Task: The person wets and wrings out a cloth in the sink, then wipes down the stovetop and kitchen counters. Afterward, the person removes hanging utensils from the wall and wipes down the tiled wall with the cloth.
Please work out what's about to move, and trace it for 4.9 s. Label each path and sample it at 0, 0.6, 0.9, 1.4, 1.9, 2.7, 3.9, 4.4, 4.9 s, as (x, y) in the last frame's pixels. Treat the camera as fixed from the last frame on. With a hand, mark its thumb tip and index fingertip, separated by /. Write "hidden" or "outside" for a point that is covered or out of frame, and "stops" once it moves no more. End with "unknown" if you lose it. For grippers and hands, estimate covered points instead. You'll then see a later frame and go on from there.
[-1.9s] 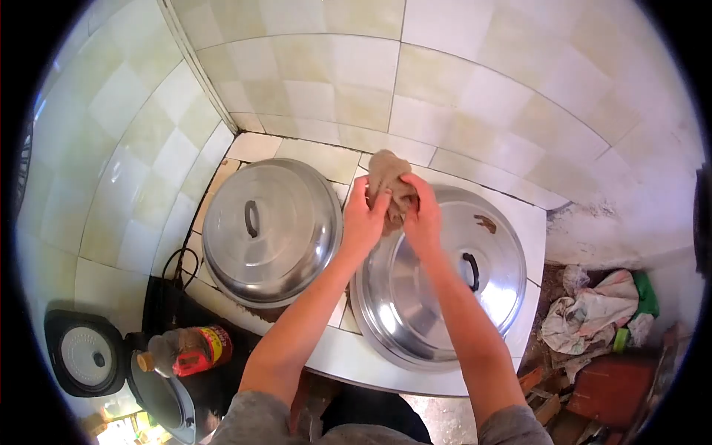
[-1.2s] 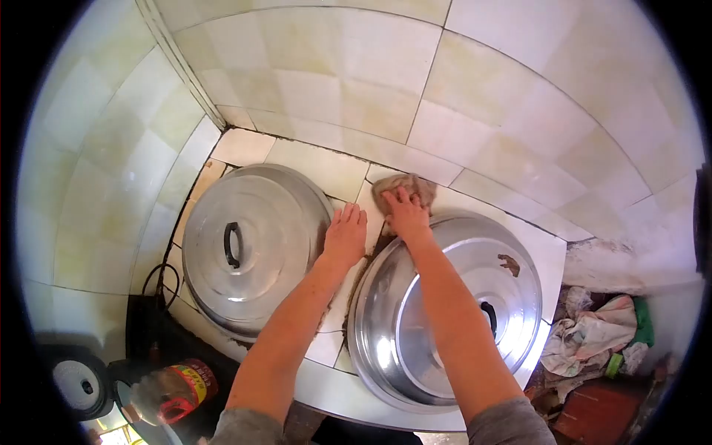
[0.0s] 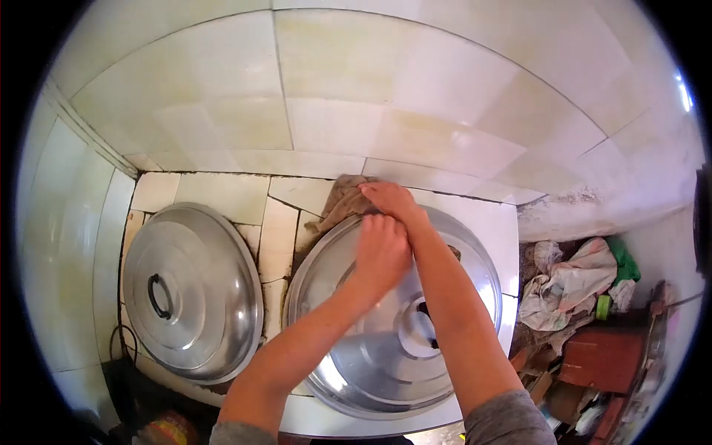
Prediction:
brown cloth: (346, 199) (387, 197) (392, 198) (428, 197) (338, 192) (499, 270) (261, 407) (294, 434) (288, 431)
left hand: (401, 242)/(397, 233) (421, 267)/(400, 238) (463, 316)/(452, 301) (444, 323)/(430, 324) (446, 326)/(445, 316) (448, 317)/(436, 318) (292, 432)/(278, 417) outside outside
right hand: (365, 188)/(362, 186) (415, 198)/(412, 190) (419, 197)/(421, 193) (429, 197)/(435, 193) (335, 212)/(322, 211) (505, 287)/(509, 274) (288, 421)/(276, 410) (304, 430)/(298, 427) (287, 435)/(274, 425)

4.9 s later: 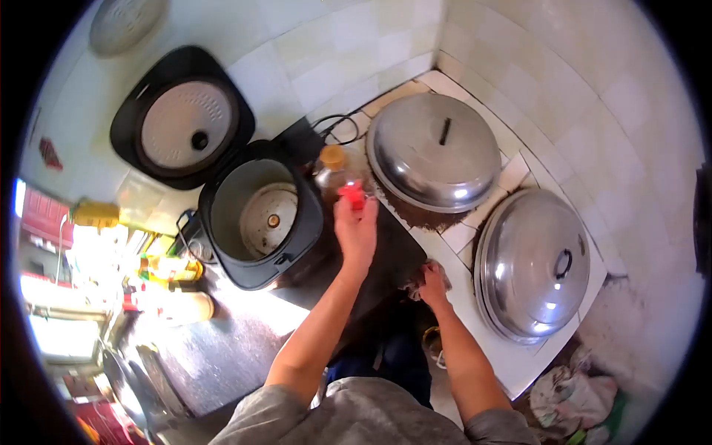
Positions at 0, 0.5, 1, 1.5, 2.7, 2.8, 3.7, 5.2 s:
brown cloth: (428, 279) (435, 288) (361, 238) (361, 245) (344, 196) (337, 182) (335, 178) (433, 319)
oil bottle with red handle: (340, 181) (372, 286) (225, 332) (191, 283) stops
left hand: (371, 203)/(358, 186) (366, 317)/(370, 313) (226, 358)/(232, 356) (189, 295)/(190, 291) (368, 228)/(356, 203) (365, 209)/(351, 188) (361, 210)/(348, 188) (406, 291)/(416, 277)
right hand: (422, 282)/(421, 268) (450, 288)/(447, 276) (373, 248)/(364, 228) (356, 264)/(342, 243) (355, 210)/(343, 196) (346, 196)/(334, 183) (348, 190)/(339, 177) (444, 323)/(443, 318)

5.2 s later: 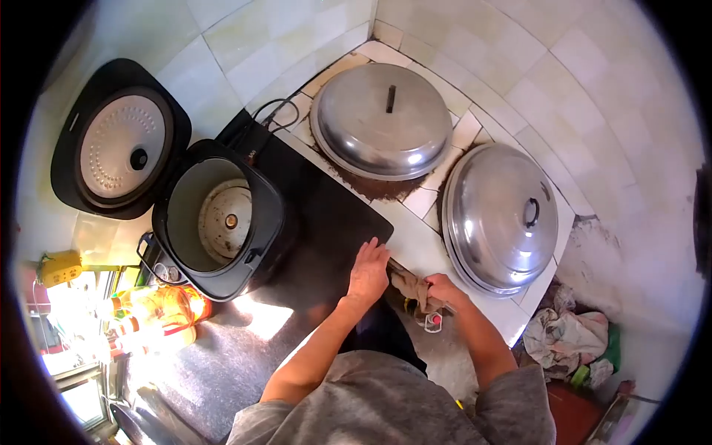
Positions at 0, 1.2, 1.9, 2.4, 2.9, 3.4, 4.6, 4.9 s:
brown cloth: (412, 288) (474, 105) (436, 71) (372, 50) (362, 49) (329, 66) (293, 122) (293, 122)
left hand: (380, 266)/(388, 251) (463, 117)/(469, 109) (419, 80)/(413, 72) (370, 66)/(367, 55) (368, 56)/(363, 59) (332, 79)/(326, 84) (350, 124)/(330, 106) (283, 231)/(238, 206)
right hand: (424, 290)/(422, 285) (471, 123)/(478, 113) (423, 69)/(422, 76) (361, 53)/(355, 57) (371, 98)/(374, 93) (374, 99)/(378, 95) (319, 95)/(320, 92) (253, 158)/(242, 167)

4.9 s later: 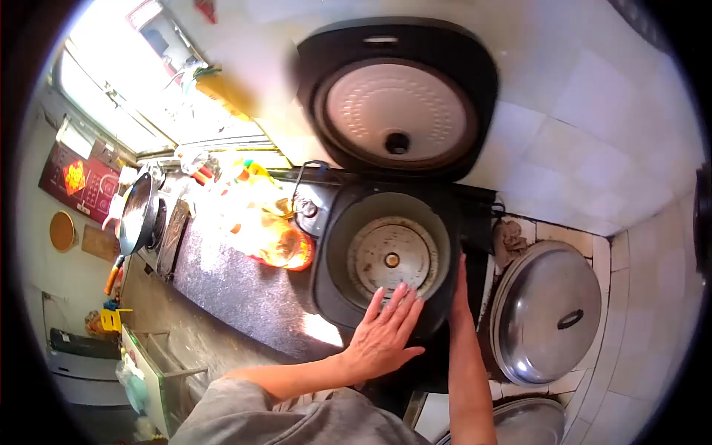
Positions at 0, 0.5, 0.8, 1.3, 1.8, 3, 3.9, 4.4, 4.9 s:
brown cloth: (508, 241) (508, 241) (508, 241) (513, 236) (510, 236) hidden outside (394, 431) (418, 364)
black rice cooker: (387, 256) (360, 247) (352, 248) stops
left hand: (419, 349)/(421, 301) (355, 336)/(357, 298) (355, 334)/(355, 299) (444, 344)/(456, 329) (490, 243)/(494, 234) (468, 292)/(474, 279) (370, 443)/(377, 437) (382, 429)/(387, 429) (403, 365)/(422, 364)
right hand: (466, 257)/(450, 243) (429, 256)/(415, 241) (430, 255)/(440, 240) (497, 248)/(496, 239) (513, 240)/(520, 229) (466, 346)/(462, 338) outside (395, 444)/(409, 437) (405, 381)/(420, 371)

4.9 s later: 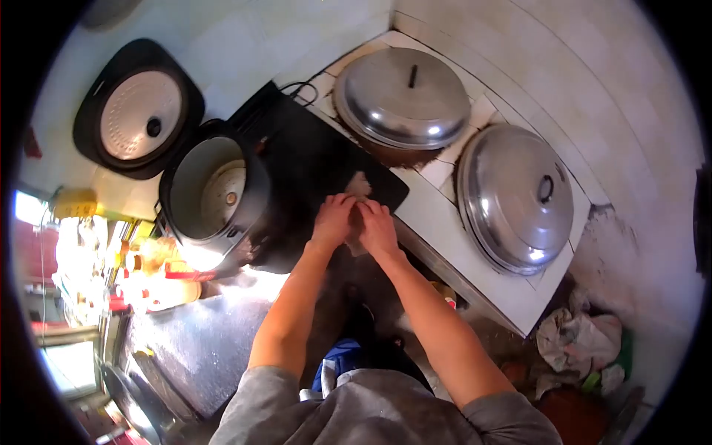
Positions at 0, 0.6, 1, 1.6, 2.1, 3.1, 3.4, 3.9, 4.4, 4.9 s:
brown cloth: (357, 209) (454, 356) (476, 372) (435, 338) (399, 289) (246, 134) (205, 69) hidden hidden hidden
left hand: (347, 219)/(354, 201) (443, 352)/(444, 347) (473, 364)/(472, 360) (413, 318)/(411, 310) (371, 287)/(378, 279) (211, 144)/(234, 124) (180, 62)/(165, 62) unknown
right hand: (364, 225)/(359, 204) (467, 356)/(465, 343) (490, 376)/(492, 366) (458, 317)/(449, 313) (429, 269)/(424, 262) (245, 92)/(241, 83) (237, 37)/(238, 38) unknown

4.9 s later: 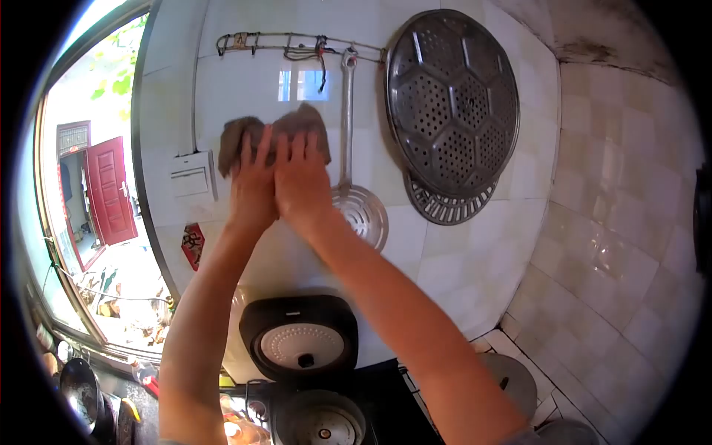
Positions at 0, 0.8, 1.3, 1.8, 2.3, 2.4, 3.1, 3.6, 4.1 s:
brown cloth: (275, 138) (207, 252) (174, 246) (203, 254) (262, 238) (314, 244) (411, 199) (431, 242) (291, 324)
large perforated steel steamer tray: (452, 106) (452, 106) (452, 106) (452, 106) (452, 106) (452, 106) (456, 106) (461, 121) (325, 148)
left hand: (286, 184)/(285, 144) (233, 285)/(210, 254) (196, 258)/(176, 231) (226, 276)/(210, 248) (253, 249)/(249, 235) (297, 239)/(301, 228) (408, 148)/(405, 151) (412, 189)/(410, 182) (256, 273)/(258, 260)
right hand: (282, 173)/(287, 139) (218, 281)/(201, 254) (189, 266)/(177, 237) (225, 289)/(220, 263) (468, 218)/(466, 214) (477, 211)/(474, 209) (484, 197)/(484, 190) (522, 199)/(513, 192) (425, 224)/(411, 213)

